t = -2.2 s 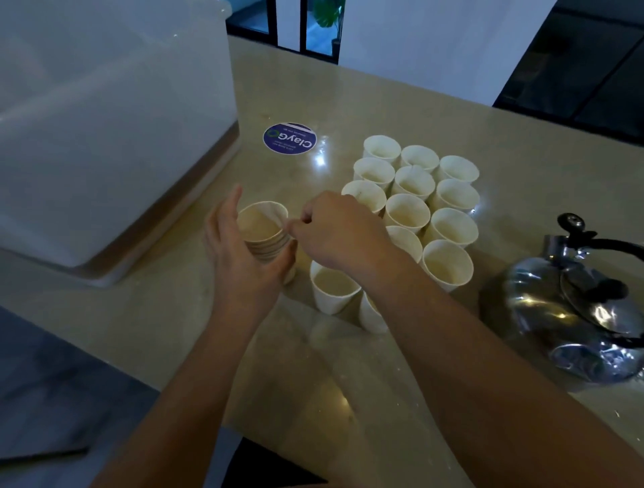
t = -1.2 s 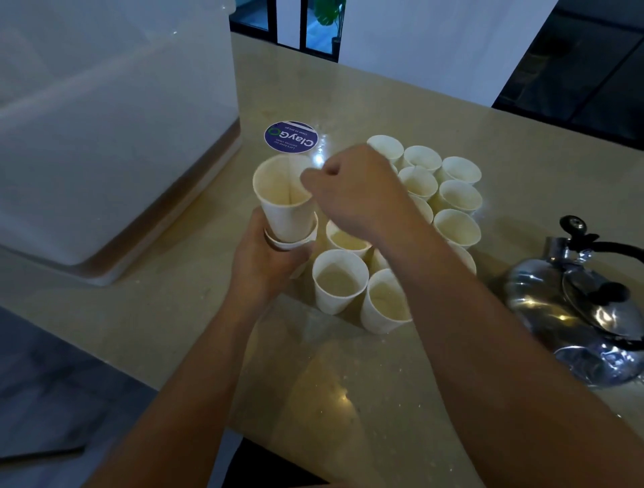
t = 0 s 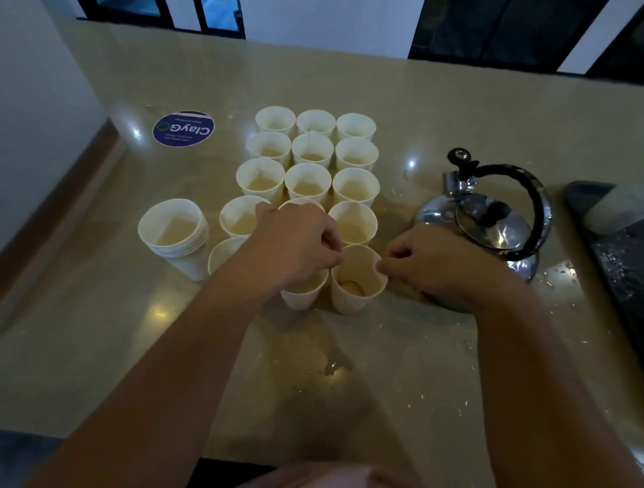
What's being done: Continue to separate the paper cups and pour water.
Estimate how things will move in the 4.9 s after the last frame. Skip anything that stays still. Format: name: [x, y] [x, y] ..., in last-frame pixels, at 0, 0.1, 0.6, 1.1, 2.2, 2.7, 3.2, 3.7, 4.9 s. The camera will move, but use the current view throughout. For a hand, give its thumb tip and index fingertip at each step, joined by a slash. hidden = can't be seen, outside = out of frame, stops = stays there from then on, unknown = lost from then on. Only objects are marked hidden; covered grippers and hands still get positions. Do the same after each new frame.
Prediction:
steel kettle: [481, 231] [481, 231] [481, 231] [471, 247] [492, 279] [484, 273] [481, 271] [480, 267] [477, 265]
steel kettle lid with black knob: [493, 220] [493, 220] [493, 220] [493, 220] [474, 248] [461, 245] [456, 244] [453, 240] [448, 238]
left hand: [347, 245]/[344, 244] [345, 245]/[342, 244] [388, 193]/[382, 201] [458, 170]/[458, 178] [388, 247]/[402, 238] [378, 252]/[393, 241] [377, 255]/[391, 240] [374, 252]/[387, 239] [373, 254]/[381, 240]
right hand: [377, 261]/[392, 280] [372, 260]/[383, 278] [490, 147]/[491, 169] [522, 176]/[521, 174] [414, 204]/[415, 187] [389, 210]/[387, 191] [378, 215]/[377, 198] [370, 213]/[368, 195] [357, 217]/[357, 199]

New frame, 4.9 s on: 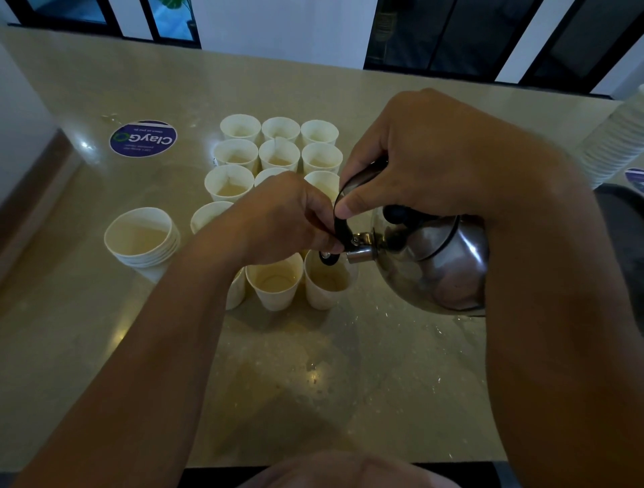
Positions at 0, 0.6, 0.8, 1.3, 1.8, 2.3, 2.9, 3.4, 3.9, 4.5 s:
steel kettle: [435, 250] [460, 263] [486, 265] [487, 263] [486, 256] [467, 259] [464, 258] [467, 266] [469, 265] [470, 247]
steel kettle lid with black knob: [408, 226] [447, 233] [483, 227] [493, 239] [491, 234] [463, 237] [464, 236] [473, 236] [477, 236] [460, 268]
left hand: [343, 247]/[350, 234] [371, 223]/[380, 211] [417, 196]/[423, 183] [449, 186]/[457, 189] [443, 179]/[455, 182] [438, 169]/[444, 175] [442, 166]/[449, 164] [500, 223]/[465, 221] [497, 215]/[466, 230] [494, 251]/[458, 262]
right hand: [326, 211]/[325, 195] [410, 188]/[412, 175] [478, 170]/[477, 162] [511, 188]/[513, 186] [514, 187]/[518, 188] [503, 192]/[497, 228] [505, 193]/[493, 203] [502, 194]/[493, 201] [506, 194]/[493, 211] [510, 182]/[498, 195]

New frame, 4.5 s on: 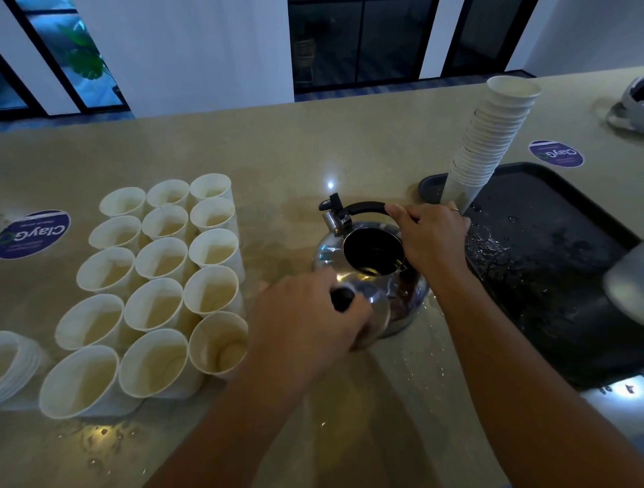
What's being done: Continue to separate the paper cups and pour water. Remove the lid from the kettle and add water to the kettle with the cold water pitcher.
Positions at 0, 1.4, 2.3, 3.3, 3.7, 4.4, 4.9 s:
steel kettle: [372, 274] [380, 253] [371, 249] stops
steel kettle lid with black knob: [354, 307] [364, 357] [353, 345] stops
clear plastic pitcher: [626, 284] [626, 284] [626, 284] outside outside outside outside
left hand: [368, 289]/[341, 306] [368, 337]/[371, 323] [532, 347]/[544, 313] [520, 364]/[532, 328] [508, 345]/[520, 308] [500, 307]/[523, 266] [445, 292]/[467, 225]
right hand: [394, 199]/[393, 212] [413, 198]/[405, 192] outside outside outside outside outside

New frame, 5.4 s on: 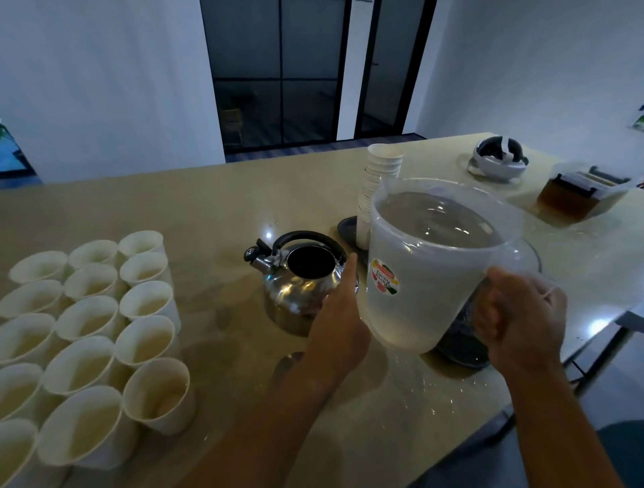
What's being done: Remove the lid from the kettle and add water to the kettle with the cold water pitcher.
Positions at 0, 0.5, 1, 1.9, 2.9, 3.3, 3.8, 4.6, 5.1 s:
clear plastic pitcher: [433, 266] [406, 278] [394, 287] [387, 292] [390, 302] stops
left hand: [356, 318]/[350, 253] [356, 298]/[357, 251] [351, 302]/[351, 253] [349, 312]/[344, 265] [348, 320]/[344, 277] [350, 316]/[345, 284] [347, 321]/[339, 283] [343, 326]/[337, 290] [340, 330]/[338, 296]
right hand: [489, 270]/[495, 303] [462, 273]/[464, 309] [444, 266]/[457, 301] [433, 264]/[447, 298] [431, 260]/[449, 296] [427, 257]/[448, 292] [419, 253]/[440, 285] [408, 250]/[428, 276] [401, 248]/[430, 280]

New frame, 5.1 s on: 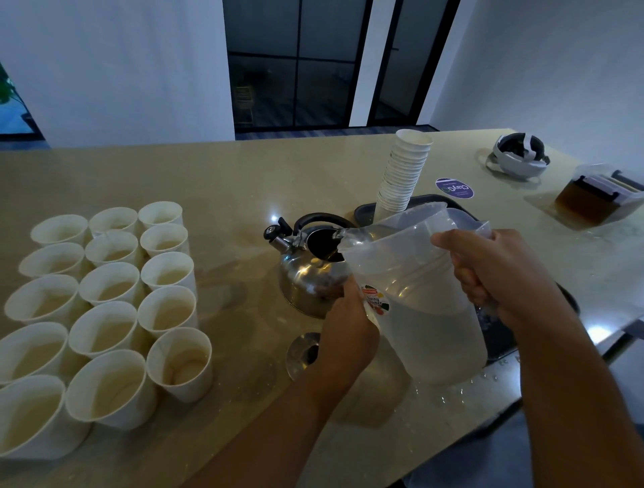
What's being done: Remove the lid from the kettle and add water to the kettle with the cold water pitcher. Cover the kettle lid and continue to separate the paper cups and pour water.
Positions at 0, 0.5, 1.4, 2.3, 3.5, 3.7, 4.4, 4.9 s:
steel kettle lid with black knob: [305, 355] [305, 355] [305, 355] [305, 355] [305, 355] [305, 355] [315, 358] [330, 236]
clear plastic pitcher: [417, 293] [419, 293] [417, 294] [498, 237] [508, 257] stops
left hand: [359, 313]/[358, 280] [363, 314]/[361, 283] [361, 318]/[361, 285] [424, 287]/[439, 241] [408, 316]/[423, 294] [346, 330]/[353, 307] [276, 352]/[291, 307] [310, 312]/[314, 257]
right hand: [434, 235]/[464, 268] [433, 231]/[460, 261] [431, 232]/[457, 261] [553, 243]/[546, 278] [539, 277]/[610, 275] [540, 261]/[610, 259] [307, 364]/[296, 352] [330, 232]/[319, 217]

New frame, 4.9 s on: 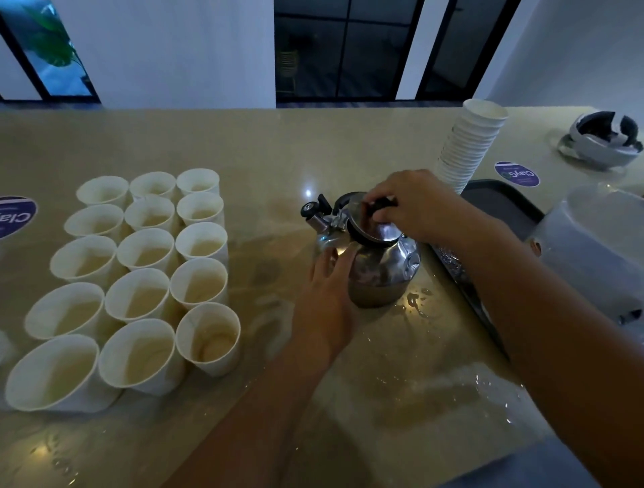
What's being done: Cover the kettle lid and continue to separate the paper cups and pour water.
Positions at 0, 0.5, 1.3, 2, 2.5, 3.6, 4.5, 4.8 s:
tall stack of paper cups: [469, 148] [469, 148] [469, 148] [469, 148] [454, 158] [277, 194] [360, 47] [404, 117]
left hand: [345, 300]/[355, 240] [349, 297]/[356, 242] [362, 273]/[365, 231] [380, 268]/[393, 227] [355, 294]/[369, 247] [291, 281]/[244, 219] [342, 122]/[335, 100] [370, 159]/[371, 140]
right hand: [375, 215]/[363, 196] [375, 224]/[358, 213] [369, 236]/[353, 213] [441, 150]/[503, 143] [436, 162]/[479, 142] [260, 249]/[285, 184] [331, 92]/[374, 50] [380, 132]/[420, 110]

